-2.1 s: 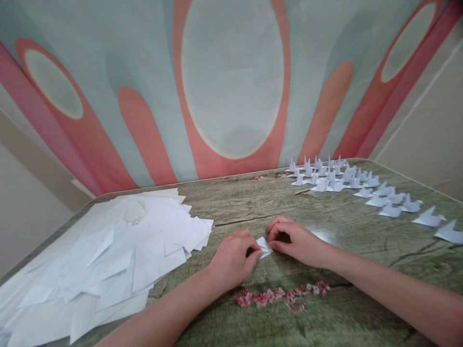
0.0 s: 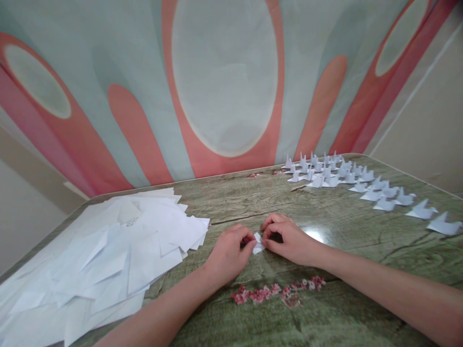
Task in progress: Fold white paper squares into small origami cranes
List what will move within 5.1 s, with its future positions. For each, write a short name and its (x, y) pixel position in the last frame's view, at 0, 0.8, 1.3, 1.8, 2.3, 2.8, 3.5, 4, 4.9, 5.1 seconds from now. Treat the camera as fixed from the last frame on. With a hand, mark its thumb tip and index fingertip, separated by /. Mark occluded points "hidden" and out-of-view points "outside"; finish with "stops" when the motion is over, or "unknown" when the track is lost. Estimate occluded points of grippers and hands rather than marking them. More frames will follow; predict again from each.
left hand: (253, 243)/(256, 246) (254, 243)/(262, 242) (253, 256)/(260, 248) (252, 260)/(260, 245) (251, 257)/(260, 244) (248, 259)/(257, 244) (247, 257)/(254, 245) (243, 261)/(252, 251) (250, 264)/(255, 258) (248, 263)/(256, 256)
right hand: (265, 242)/(266, 245) (266, 241)/(265, 241) (266, 242)/(264, 243) (274, 247)/(263, 249) (272, 257)/(265, 251) (275, 256)/(265, 249) (272, 256)/(260, 248) (271, 254)/(261, 249) (273, 254)/(269, 254) (273, 248)/(268, 251)

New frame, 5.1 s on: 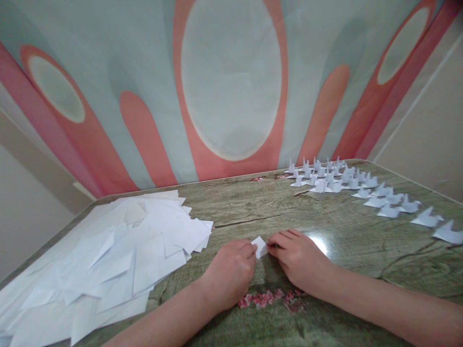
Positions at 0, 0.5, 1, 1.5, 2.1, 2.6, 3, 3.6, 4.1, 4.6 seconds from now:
left hand: (251, 267)/(260, 260) (251, 252)/(255, 242) (255, 253)/(252, 242) (256, 252)/(253, 252) (257, 250)/(254, 241) (257, 253)/(260, 251) (255, 255)/(259, 256) (261, 262)/(263, 260) (258, 252)/(261, 256) (256, 249)/(259, 253)
right hand: (277, 253)/(271, 255) (266, 249)/(266, 245) (267, 249)/(265, 247) (266, 250)/(265, 248) (265, 247)/(269, 252) (270, 249)/(267, 254) (270, 253)/(270, 258) (270, 254)/(269, 258) (270, 252)/(270, 256) (274, 249)/(273, 254)

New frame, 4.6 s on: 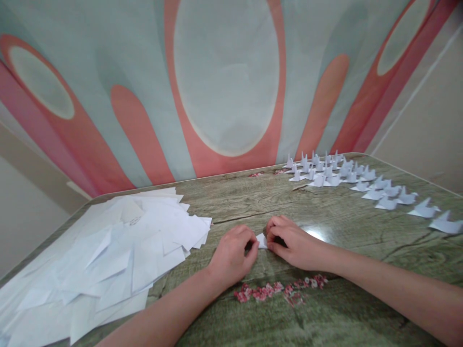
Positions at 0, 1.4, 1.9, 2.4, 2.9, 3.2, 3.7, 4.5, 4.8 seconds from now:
left hand: (255, 244)/(258, 248) (257, 260)/(265, 251) (258, 260)/(266, 250) (258, 259)/(266, 250) (254, 257)/(261, 251) (252, 258)/(258, 250) (253, 264)/(257, 256) (253, 255)/(259, 245) (256, 250)/(262, 243)
right hand: (273, 243)/(272, 249) (272, 243)/(272, 246) (293, 261)/(267, 252) (284, 257)/(270, 253) (282, 257)/(271, 253) (282, 256)/(273, 254) (279, 247)/(271, 251) (276, 244)/(266, 246) (271, 249)/(267, 253)

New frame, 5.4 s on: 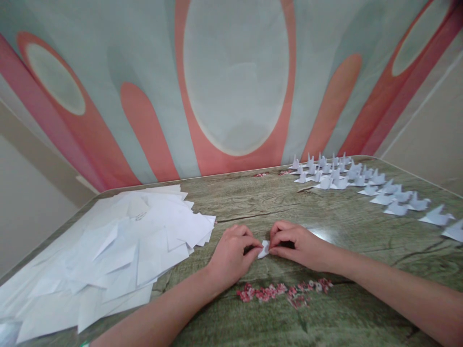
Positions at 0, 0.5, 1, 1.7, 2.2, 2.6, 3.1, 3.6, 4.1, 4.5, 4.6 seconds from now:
left hand: (261, 249)/(263, 251) (262, 258)/(264, 250) (263, 254)/(265, 251) (262, 254)/(264, 251) (262, 254)/(264, 250) (263, 264)/(268, 259) (263, 264)/(268, 254) (263, 264)/(267, 253) (261, 271)/(262, 255) stops
right hand: (272, 253)/(272, 255) (273, 252)/(274, 254) (272, 247)/(275, 252) (273, 248)/(273, 252) (274, 249)/(272, 248) (274, 247)/(273, 249) (276, 244)/(274, 244) (282, 263)/(274, 258) (282, 262)/(276, 259) (285, 260)/(276, 254) (284, 258)/(275, 254)

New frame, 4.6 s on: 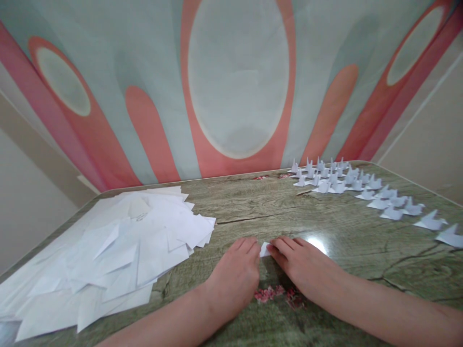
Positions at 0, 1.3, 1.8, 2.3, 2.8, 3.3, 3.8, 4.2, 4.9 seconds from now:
small white folded origami paper: (265, 250) (265, 249) (266, 247) (267, 245) (265, 236) (266, 236) (277, 217) stops
left hand: (259, 271)/(261, 260) (259, 256)/(262, 254) (262, 254)/(261, 257) (264, 251)/(258, 258) (260, 244)/(258, 252) (263, 243)/(259, 251) (274, 225)/(270, 232) (273, 228)/(269, 235) (275, 231)/(271, 236)
right hand: (283, 260)/(274, 256) (268, 251)/(270, 248) (266, 249)/(268, 255) (267, 247)/(268, 253) (267, 240)/(271, 246) (268, 240)/(277, 250) (278, 217)/(277, 226) stops

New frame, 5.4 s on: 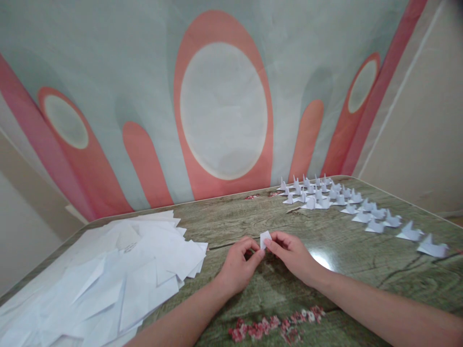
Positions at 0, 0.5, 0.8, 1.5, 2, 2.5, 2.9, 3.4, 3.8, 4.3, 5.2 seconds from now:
small white folded origami paper: (265, 240) (264, 240) (265, 244) (266, 246) (266, 247) (265, 248) (263, 245) (262, 248) (260, 251) (260, 251) (263, 248)
left hand: (263, 252)/(261, 259) (263, 248)/(262, 257) (264, 252)/(263, 256) (261, 252)/(261, 253) (261, 253)/(262, 255) (259, 253)/(261, 256) (259, 248)/(257, 252) (264, 252)/(262, 246) (262, 252)/(262, 253) (259, 245)/(257, 249) (260, 249)/(260, 249)
right hand: (267, 241)/(267, 249) (269, 237)/(267, 247) (268, 241)/(267, 248) (267, 247)/(268, 250) (270, 248)/(268, 251) (272, 253)/(267, 251) (265, 248)/(263, 250) (264, 251)/(261, 256) (263, 255)/(260, 261) (263, 250)/(262, 256) (265, 244)/(265, 249)

